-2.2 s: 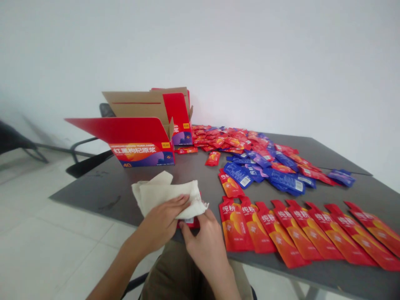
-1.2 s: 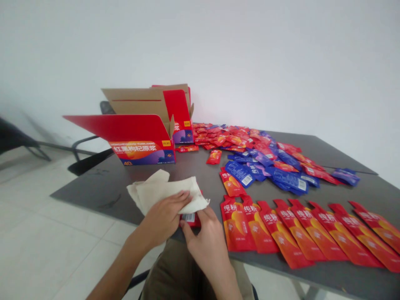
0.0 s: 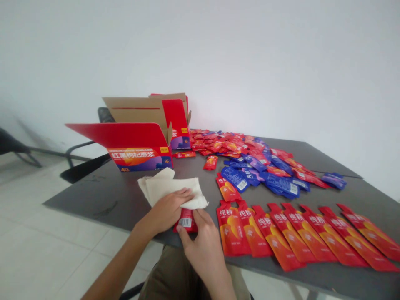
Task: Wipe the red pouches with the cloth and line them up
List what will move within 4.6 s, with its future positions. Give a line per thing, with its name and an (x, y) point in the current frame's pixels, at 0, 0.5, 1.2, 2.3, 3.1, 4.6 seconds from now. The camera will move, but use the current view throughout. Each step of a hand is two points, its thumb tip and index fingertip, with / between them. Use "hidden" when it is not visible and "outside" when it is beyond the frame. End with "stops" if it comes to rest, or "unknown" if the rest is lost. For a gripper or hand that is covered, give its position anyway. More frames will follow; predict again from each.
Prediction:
white cloth: (171, 188) (171, 190) (166, 200) (168, 193) (163, 201) (147, 189)
left hand: (179, 209)/(196, 197) (177, 211)/(194, 198) (172, 222)/(192, 206) (182, 210)/(193, 194) (176, 220)/(191, 203) (160, 204)/(171, 191)

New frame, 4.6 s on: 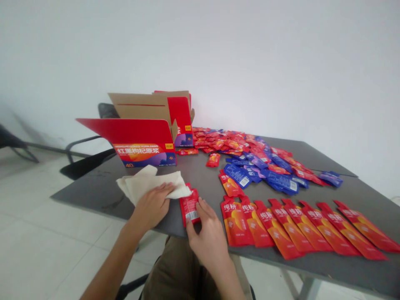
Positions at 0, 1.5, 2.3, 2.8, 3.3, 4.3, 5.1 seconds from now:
white cloth: (152, 184) (136, 185) stops
red pouch: (190, 207) (273, 188) (267, 195) (256, 190) (254, 191) hidden (255, 191)
red pouch: (188, 152) (188, 152) (188, 152) (188, 152) (188, 152) (184, 154) (182, 183)
left hand: (165, 199)/(175, 187) (157, 196)/(164, 184) (156, 196)/(164, 183) (156, 196)/(165, 183) (157, 197)/(165, 184) (155, 199)/(166, 185) (154, 196)/(165, 184)
right hand: (192, 220)/(194, 202) (271, 180)/(269, 181) (261, 190)/(256, 187) (250, 181)/(252, 185) (253, 180)/(252, 177) (184, 160)/(183, 155) (182, 192)/(188, 188)

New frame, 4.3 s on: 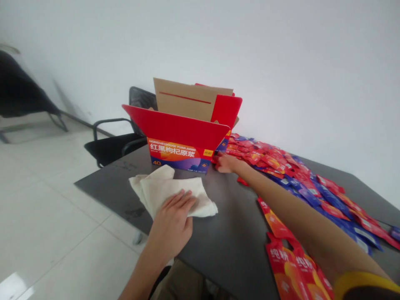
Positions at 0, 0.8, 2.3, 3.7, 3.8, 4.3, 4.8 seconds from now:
white cloth: (171, 192) (170, 193) (203, 204) (204, 196) (206, 203) (204, 208) (202, 210)
red pouch: (216, 161) (223, 208) (241, 244) (240, 238) (239, 243) (238, 248) (238, 247)
left hand: (185, 215)/(198, 199) (185, 212)/(197, 198) (217, 231)/(233, 219) (220, 218)/(232, 204) (217, 229)/(232, 212) (216, 232)/(231, 215) (213, 235)/(229, 217)
right hand: (213, 167)/(212, 161) (220, 217)/(222, 209) (230, 237)/(225, 225) (230, 239)/(224, 225) (229, 239)/(224, 228) stops

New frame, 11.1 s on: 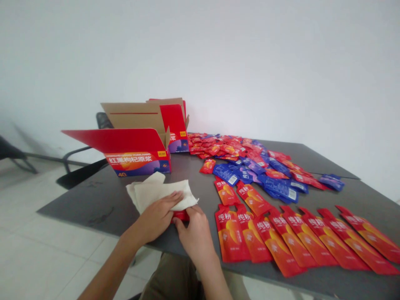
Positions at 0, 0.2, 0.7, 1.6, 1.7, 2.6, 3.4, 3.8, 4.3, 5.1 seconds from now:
left hand: (171, 210)/(185, 196) (172, 212)/(186, 197) (173, 209)/(186, 195) (170, 214)/(185, 198) (174, 204)/(187, 191) (172, 211)/(185, 196) (169, 214)/(183, 198) (175, 206)/(187, 193) (172, 208)/(184, 195) (176, 200)/(187, 189)

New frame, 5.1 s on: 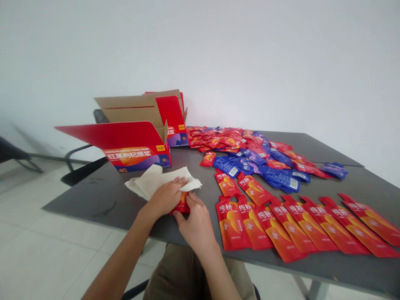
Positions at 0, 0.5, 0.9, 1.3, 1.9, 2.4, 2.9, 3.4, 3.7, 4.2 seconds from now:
white cloth: (161, 182) (159, 182) (162, 181) (159, 186) (160, 182) (162, 182) (154, 183) (125, 194) stops
red pouch: (181, 203) (179, 203) (181, 203) (182, 205) (180, 204) (182, 205) (179, 204) (178, 194) (176, 186) (184, 205)
left hand: (177, 193)/(188, 182) (175, 194)/(185, 182) (177, 192)/(187, 181) (174, 197)/(185, 184) (175, 194)/(185, 182) (175, 197)/(187, 185) (170, 193)/(181, 181) (139, 208)/(152, 194) stops
right hand: (177, 212)/(179, 196) (177, 213)/(179, 198) (177, 212)/(179, 197) (178, 212)/(179, 198) (176, 213)/(180, 196) (177, 213)/(178, 199) (177, 213)/(180, 196) (168, 207)/(180, 189) (179, 198)/(175, 196) (187, 205)/(185, 192)

